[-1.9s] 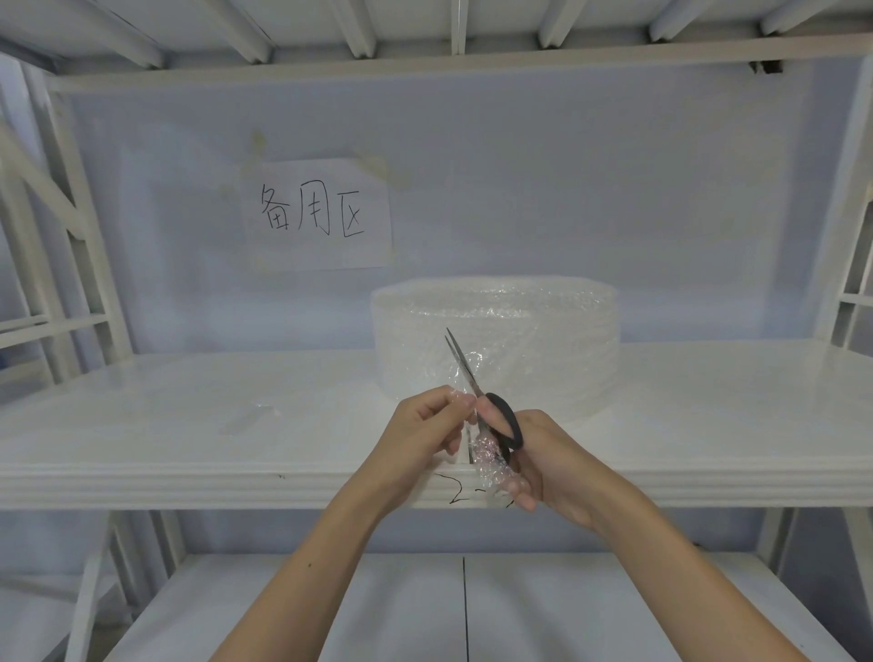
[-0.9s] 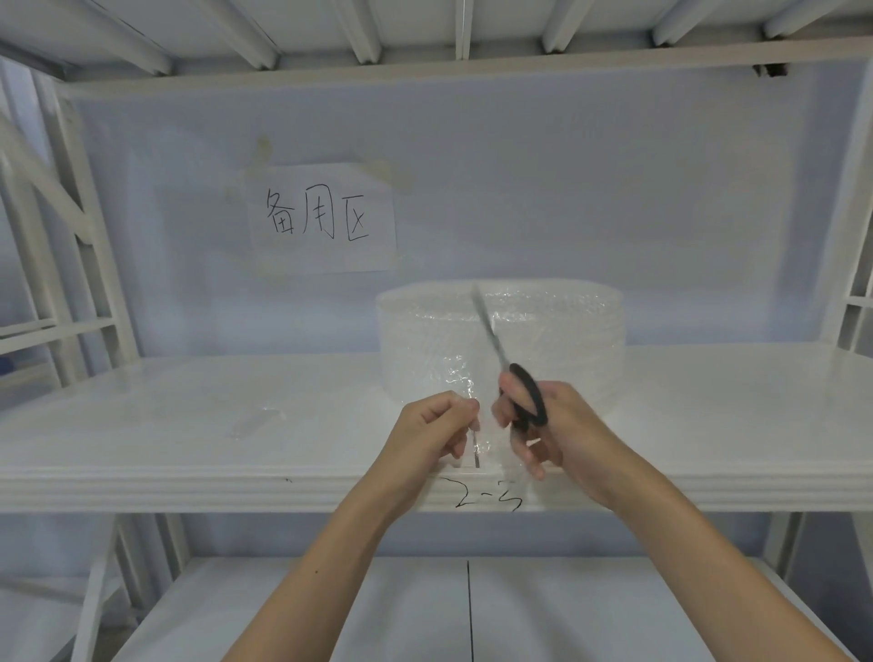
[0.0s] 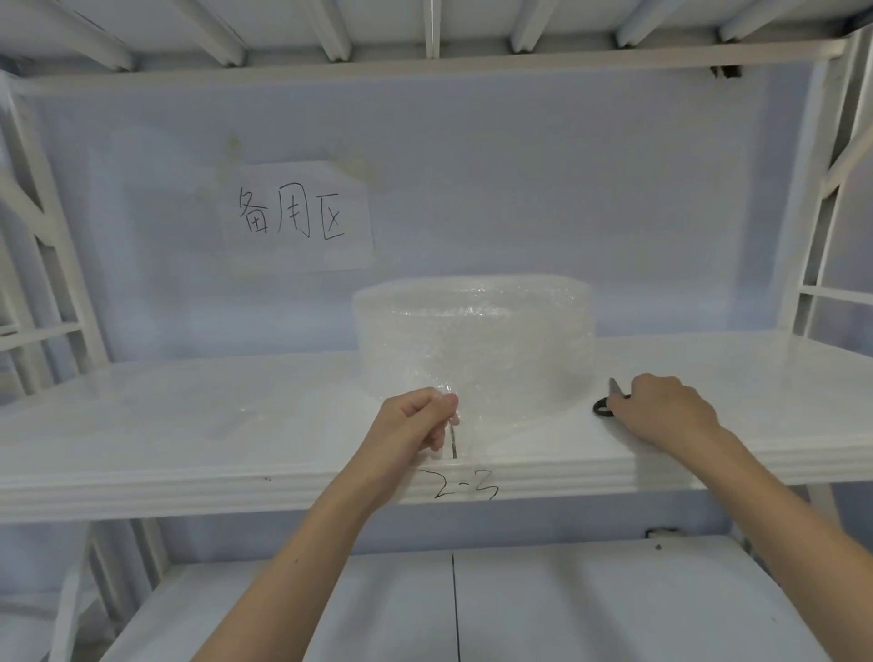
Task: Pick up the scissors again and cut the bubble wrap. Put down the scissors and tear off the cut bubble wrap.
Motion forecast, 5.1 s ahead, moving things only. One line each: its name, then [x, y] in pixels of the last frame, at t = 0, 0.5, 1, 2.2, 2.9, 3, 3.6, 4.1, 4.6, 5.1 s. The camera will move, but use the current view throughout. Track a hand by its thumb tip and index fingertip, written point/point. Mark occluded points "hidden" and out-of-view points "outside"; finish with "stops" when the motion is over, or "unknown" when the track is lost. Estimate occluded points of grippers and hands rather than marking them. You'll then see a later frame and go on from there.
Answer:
small bubble wrap piece: [445, 403] [438, 396] [376, 438] [344, 421] [340, 421] [346, 424] [340, 423] [343, 427] [347, 418] [335, 413]
left hand: [458, 396]/[454, 427] [443, 384]/[442, 414] [370, 395]/[369, 417] [331, 406]/[340, 391] [335, 395]/[341, 387] [334, 405]/[343, 395] [328, 406]/[337, 402] [317, 406]/[341, 407] [337, 413]/[337, 390] [315, 413]/[314, 395]
right hand: [622, 389]/[642, 417] [546, 359]/[556, 387] [374, 419]/[375, 420] [343, 405]/[345, 393] [333, 404]/[337, 408] [337, 404]/[338, 405] [346, 400]/[347, 394] [348, 398]/[349, 391] [355, 393]/[357, 384] [336, 387]/[338, 377]

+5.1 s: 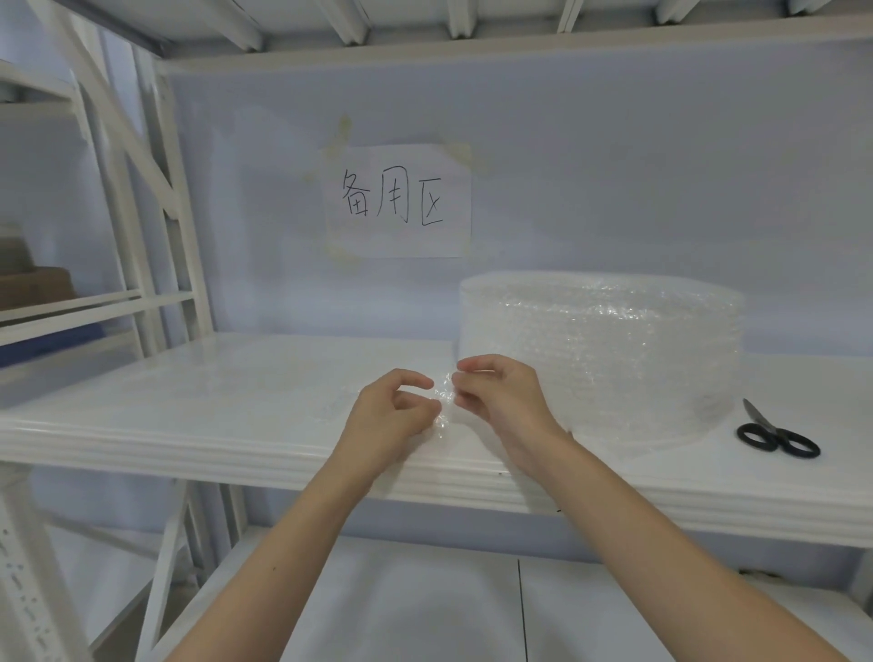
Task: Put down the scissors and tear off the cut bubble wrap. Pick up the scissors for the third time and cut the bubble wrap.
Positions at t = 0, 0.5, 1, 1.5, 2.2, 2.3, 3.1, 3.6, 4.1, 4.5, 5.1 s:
black-handled scissors: [773, 433] [773, 433] [773, 433] [773, 433] [754, 423] [755, 430] [797, 487] [673, 547] [646, 491] [648, 499] [629, 479]
small bubble wrap piece: [443, 405] [366, 407] [358, 402] stops
left hand: [433, 405]/[433, 386] [340, 416]/[347, 415] [305, 407]/[325, 395] [488, 412]/[508, 409] [624, 445]/[646, 437] [625, 446]/[645, 437] [623, 452]/[628, 446] [616, 430]/[613, 453] [617, 431]/[626, 455] [607, 421]/[612, 454] [612, 425]/[612, 458]
right hand: [455, 380]/[456, 369] [377, 387]/[383, 383] [395, 372]/[395, 384] [682, 399]/[728, 444] [758, 427]/[802, 443] [766, 438]/[807, 441] [817, 527]/[798, 539] [731, 562]/[729, 637] [686, 491]/[681, 554] [693, 513]/[685, 567] [656, 492]/[668, 542]

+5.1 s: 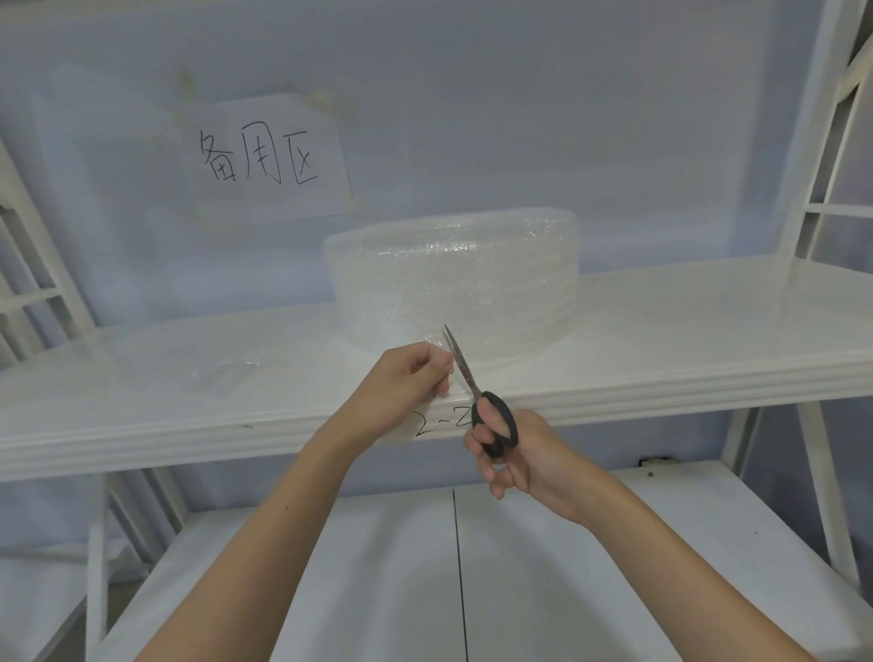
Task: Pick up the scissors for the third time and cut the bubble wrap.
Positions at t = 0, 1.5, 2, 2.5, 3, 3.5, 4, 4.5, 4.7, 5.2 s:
black-handled scissors: [479, 396] [469, 385] [468, 375] [469, 387] [456, 367] [455, 357] [450, 361] [464, 376] stops
left hand: [449, 350]/[448, 379] [449, 357]/[451, 381] [447, 337]/[448, 377] [434, 338]/[438, 362] [438, 342]/[438, 369] [443, 351]/[448, 374] [410, 302]/[433, 353] [425, 334]/[433, 353] [420, 332]/[431, 352] [428, 332]/[435, 356]
right hand: [472, 400]/[489, 441] [462, 394]/[485, 432] [456, 384]/[487, 422] [465, 395]/[488, 437] [450, 374]/[471, 422] [445, 362]/[471, 411] [439, 370]/[467, 414] [457, 388]/[477, 431] stops

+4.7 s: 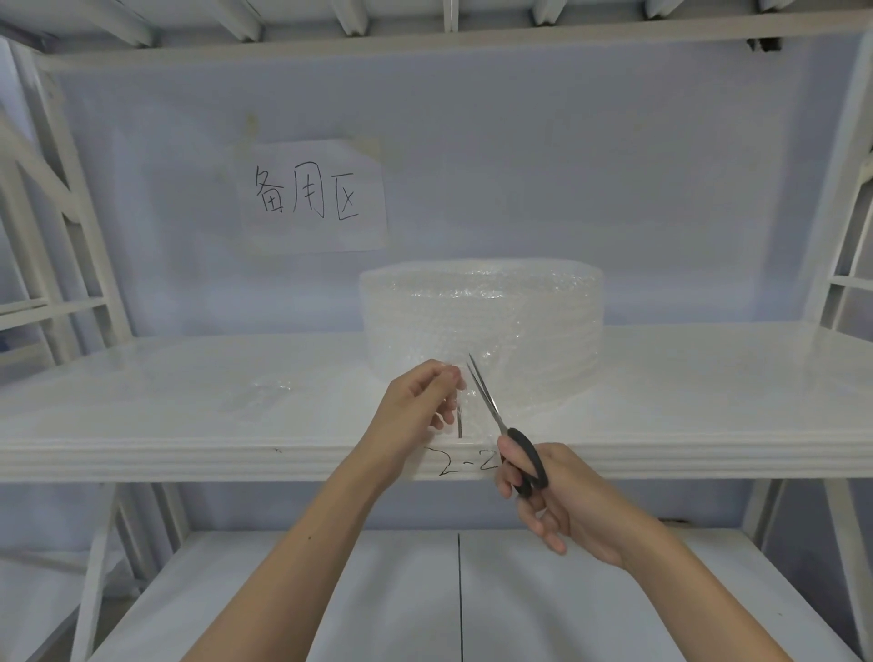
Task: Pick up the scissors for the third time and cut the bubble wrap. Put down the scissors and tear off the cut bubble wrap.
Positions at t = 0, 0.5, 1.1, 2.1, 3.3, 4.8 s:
black-handled scissors: [503, 429] [502, 425] [482, 395] [487, 320] [597, 389] [612, 394]
small bubble wrap piece: hidden hidden [457, 405] [457, 395] [458, 400] [328, 399]
left hand: [454, 373]/[463, 394] [462, 374]/[467, 398] [465, 379]/[470, 402] [466, 386]/[466, 410] [462, 388]/[465, 412] [334, 378]/[345, 352]
right hand: [486, 437]/[509, 486] [485, 433]/[507, 483] [467, 401]/[485, 449] [468, 322]/[474, 373] [604, 386]/[621, 396] [340, 386]/[333, 391]

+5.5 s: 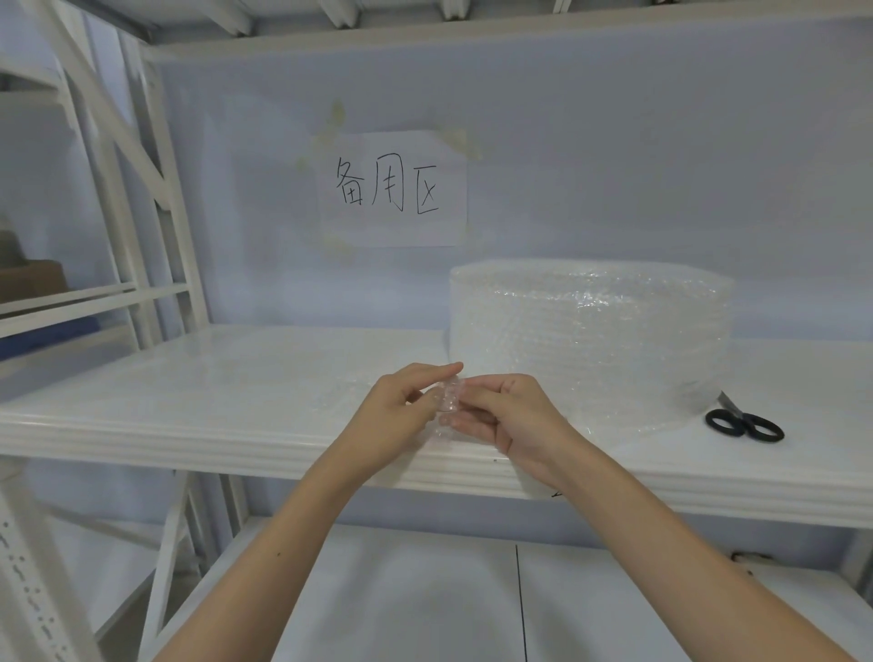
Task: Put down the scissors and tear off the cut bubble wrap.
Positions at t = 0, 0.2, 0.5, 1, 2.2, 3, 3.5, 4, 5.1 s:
small bubble wrap piece: [449, 405] [446, 405] [447, 408] [444, 407] [423, 383] [362, 382] [348, 393] [356, 394] [362, 395]
left hand: [436, 394]/[465, 365] [434, 390]/[468, 370] [455, 370]/[472, 378] [448, 378]/[461, 354] [420, 388]/[423, 388] [320, 333]/[330, 349] [311, 350]/[316, 353] [307, 361]/[315, 370] [341, 367]/[323, 383]
right hand: [458, 395]/[440, 398] [458, 394]/[441, 396] [457, 392]/[441, 394] [458, 391]/[440, 392] [429, 353]/[425, 365] [392, 361]/[393, 365] [388, 378]/[396, 383] [403, 357]/[410, 375] [386, 377]/[398, 369]

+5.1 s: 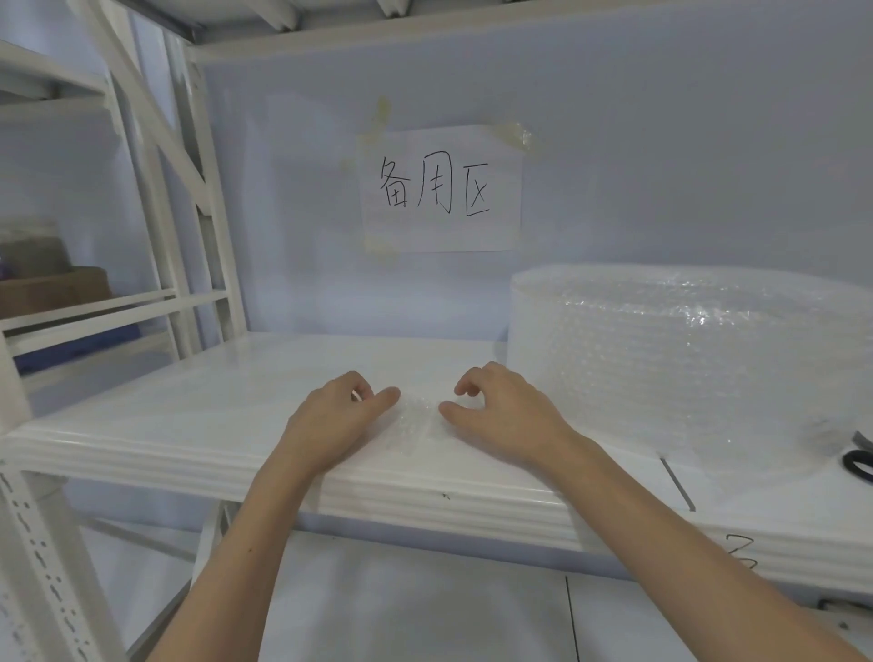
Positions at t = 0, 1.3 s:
left hand: [393, 387]/[372, 404] [359, 386]/[369, 396]
right hand: [446, 400]/[456, 390] [460, 422]/[466, 425]

